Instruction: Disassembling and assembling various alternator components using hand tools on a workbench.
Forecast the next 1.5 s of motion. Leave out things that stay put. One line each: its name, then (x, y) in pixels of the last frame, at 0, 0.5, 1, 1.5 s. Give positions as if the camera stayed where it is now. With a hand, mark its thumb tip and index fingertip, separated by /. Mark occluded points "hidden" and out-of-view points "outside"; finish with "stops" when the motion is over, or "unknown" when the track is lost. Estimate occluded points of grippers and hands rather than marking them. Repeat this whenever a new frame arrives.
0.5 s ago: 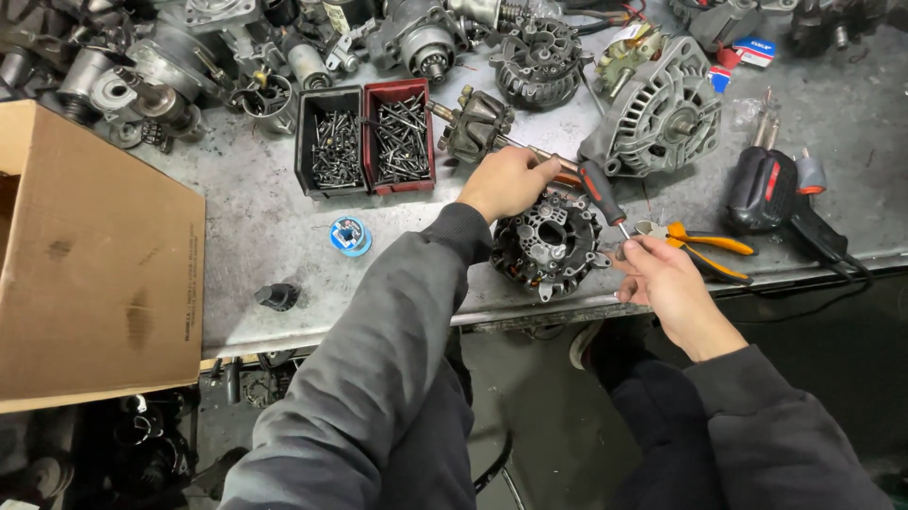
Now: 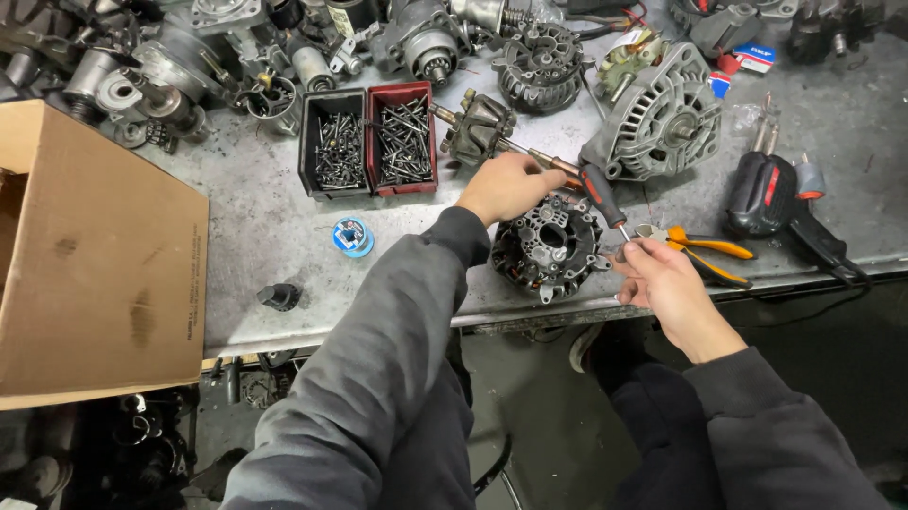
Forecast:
left hand: (560, 178)/(540, 185) (582, 192)/(574, 181) (592, 181)/(573, 188) (581, 174)/(569, 184)

